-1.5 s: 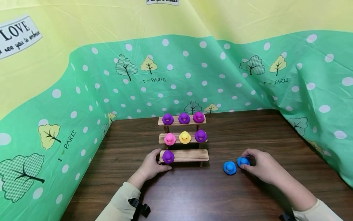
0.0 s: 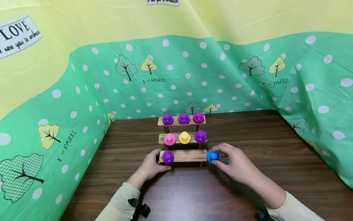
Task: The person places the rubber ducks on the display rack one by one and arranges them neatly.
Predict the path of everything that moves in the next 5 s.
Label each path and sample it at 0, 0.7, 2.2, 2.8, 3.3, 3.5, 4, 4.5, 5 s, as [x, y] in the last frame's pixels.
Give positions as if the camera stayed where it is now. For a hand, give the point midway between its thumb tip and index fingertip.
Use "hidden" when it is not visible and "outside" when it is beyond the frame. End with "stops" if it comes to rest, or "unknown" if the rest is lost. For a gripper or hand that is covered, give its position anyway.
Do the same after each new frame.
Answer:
blue rubber duck: [212, 157] [196, 158] [183, 157] stops
right hand: [217, 158] [201, 159] [186, 158] [186, 158] [187, 157] [190, 157] [210, 157] [227, 158] [233, 165]

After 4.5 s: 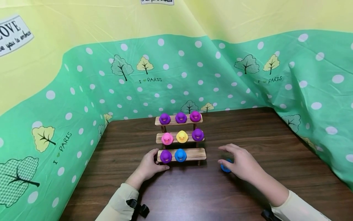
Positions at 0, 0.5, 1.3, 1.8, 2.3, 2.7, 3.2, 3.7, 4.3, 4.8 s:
blue rubber duck: [226, 166] [226, 166] [227, 166] [227, 165] [226, 163] [222, 160] [217, 156] [207, 154] [200, 153] [199, 154]
right hand: [224, 155] [230, 163] [230, 168] [231, 168] [229, 165] [226, 162] [221, 158] [212, 155] [205, 155] [202, 154]

